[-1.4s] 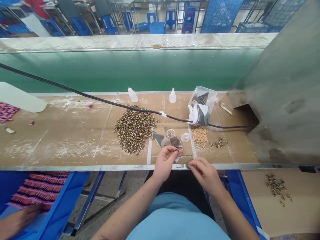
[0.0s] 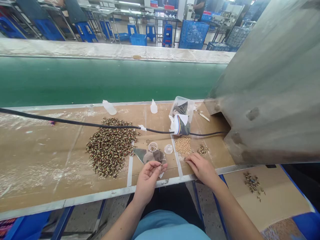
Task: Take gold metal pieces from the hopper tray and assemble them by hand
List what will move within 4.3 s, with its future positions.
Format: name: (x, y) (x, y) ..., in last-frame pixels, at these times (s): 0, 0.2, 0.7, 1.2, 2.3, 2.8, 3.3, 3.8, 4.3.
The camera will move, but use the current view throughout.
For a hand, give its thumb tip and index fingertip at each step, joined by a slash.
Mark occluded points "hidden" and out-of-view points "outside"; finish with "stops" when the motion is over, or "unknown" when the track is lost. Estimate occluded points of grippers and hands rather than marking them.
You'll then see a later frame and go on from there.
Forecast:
small gold metal cap: (162, 165) (162, 165) (162, 165) (162, 165) (165, 170) stops
right hand: (188, 160)/(187, 163) (188, 160)/(187, 163) (189, 162)/(188, 163) (190, 162)/(188, 162) (170, 170)/(168, 171) (169, 170)/(167, 171) (172, 174)/(164, 171) (170, 170)/(168, 172) (170, 171)/(169, 171)

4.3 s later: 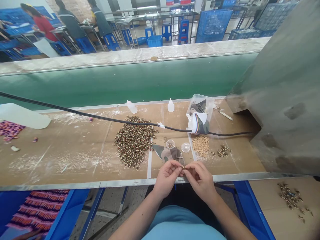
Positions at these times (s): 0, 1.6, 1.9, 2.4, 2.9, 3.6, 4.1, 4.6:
thin stick tool: hidden hidden hidden hidden (182, 157) (167, 149) (172, 153) (171, 156)
small gold metal cap: hidden hidden hidden (149, 149) (165, 156) (163, 153) (164, 155) (164, 156)
left hand: (183, 168)/(180, 168) (156, 157)/(159, 157) (151, 152)/(154, 150) (149, 153)/(151, 151) (166, 159)/(164, 157) (162, 157)/(163, 153) (163, 157)/(164, 156) (163, 157)/(165, 156)
right hand: (187, 170)/(186, 169) (215, 158)/(217, 157) (215, 157)/(217, 157) (215, 157)/(216, 157) (189, 160)/(187, 158) (171, 149)/(172, 149) (182, 152)/(182, 154) (179, 155)/(179, 158)

